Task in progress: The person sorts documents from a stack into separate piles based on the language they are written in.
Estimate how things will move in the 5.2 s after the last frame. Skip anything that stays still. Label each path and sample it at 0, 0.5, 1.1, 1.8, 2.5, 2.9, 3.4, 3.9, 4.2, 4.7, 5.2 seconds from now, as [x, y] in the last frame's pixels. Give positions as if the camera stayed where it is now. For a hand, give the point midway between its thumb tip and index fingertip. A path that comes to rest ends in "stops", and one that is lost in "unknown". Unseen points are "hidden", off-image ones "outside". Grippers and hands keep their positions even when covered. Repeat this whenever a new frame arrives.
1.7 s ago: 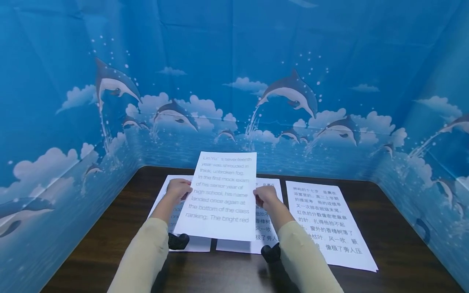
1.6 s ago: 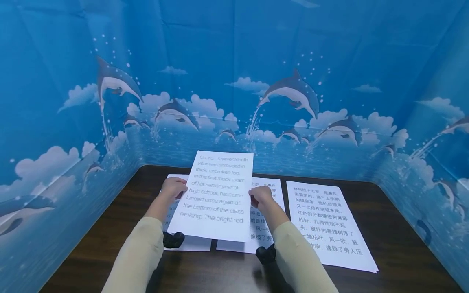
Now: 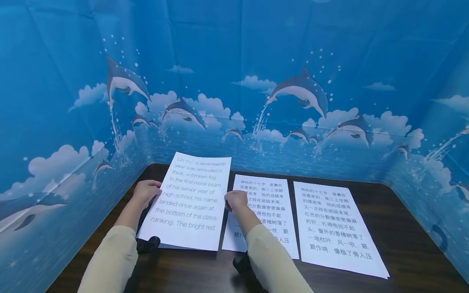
white sheet with English text: [191, 199] [188, 204] [187, 209] stops
left hand: [155, 188] [155, 192] [156, 197] [153, 195] [160, 184] [178, 180] [190, 179] [205, 182] [213, 184] [221, 194] [224, 198]
right hand: [221, 196] [217, 200] [215, 204] [216, 203] [224, 196] [234, 191] [251, 187] [271, 187] [280, 188] [290, 197] [291, 204]

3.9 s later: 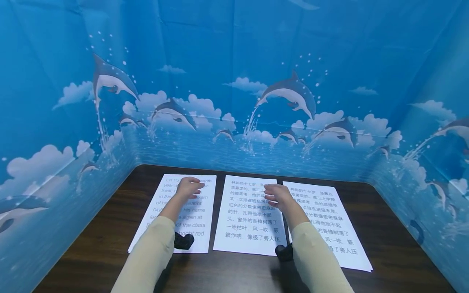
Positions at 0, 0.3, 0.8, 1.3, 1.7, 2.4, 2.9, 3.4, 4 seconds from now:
white sheet with Chinese text: [251, 212] [251, 212] [251, 212] [251, 212] [251, 212] [250, 213] [249, 213] [250, 209] [255, 198]
left hand: [196, 183] [204, 185] [212, 195] [215, 199] [216, 198] [216, 201] [215, 203] [213, 200] [218, 192]
right hand: [261, 187] [271, 188] [280, 197] [281, 204] [281, 204] [275, 205] [272, 208] [272, 208] [279, 199]

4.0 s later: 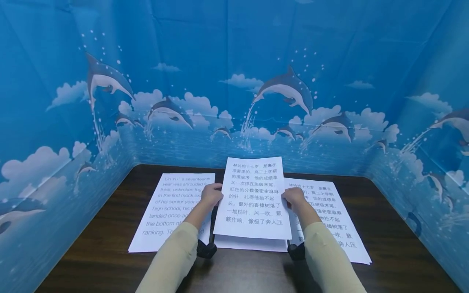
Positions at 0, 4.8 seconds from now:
white sheet with Chinese text: [254, 195] [318, 216]
left hand: [216, 190] [282, 211]

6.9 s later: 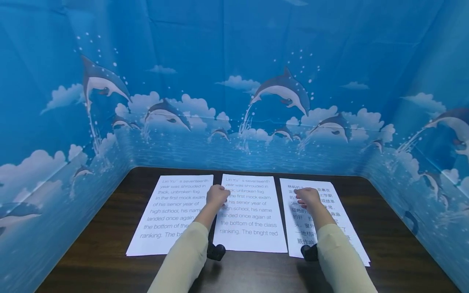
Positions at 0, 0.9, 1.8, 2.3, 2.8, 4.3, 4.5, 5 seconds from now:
white sheet with English text: [249, 211] [249, 211] [253, 210] [253, 209] [252, 206] [224, 188] [216, 187] [202, 187]
left hand: [221, 191] [214, 200] [217, 200] [220, 201] [218, 199] [188, 186] [179, 184] [164, 182]
right hand: [293, 192] [275, 201] [278, 201] [278, 203] [279, 201] [251, 185] [243, 183] [231, 184]

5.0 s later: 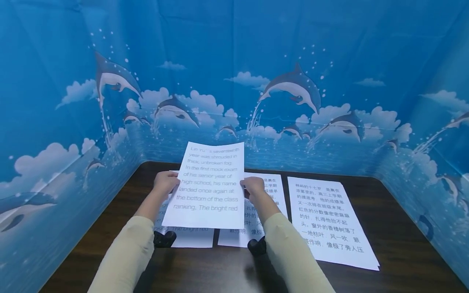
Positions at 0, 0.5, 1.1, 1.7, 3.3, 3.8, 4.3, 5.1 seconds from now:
white sheet with English text: [209, 183] [197, 186] [187, 196] [188, 201] [185, 207] stops
left hand: [172, 178] [160, 180] [151, 188] [152, 192] unknown
right hand: [237, 181] [225, 184] [215, 192] [214, 198] [213, 203] [225, 194] [241, 186] [269, 189]

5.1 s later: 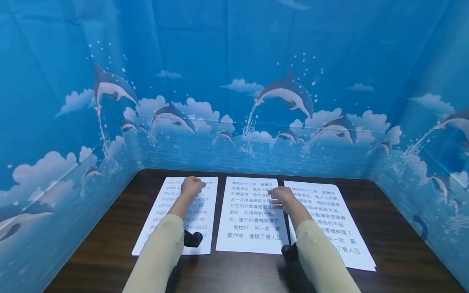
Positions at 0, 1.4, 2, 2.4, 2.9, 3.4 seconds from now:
left hand: [196, 182] [217, 201] [216, 198] [215, 202] [214, 202] [218, 197]

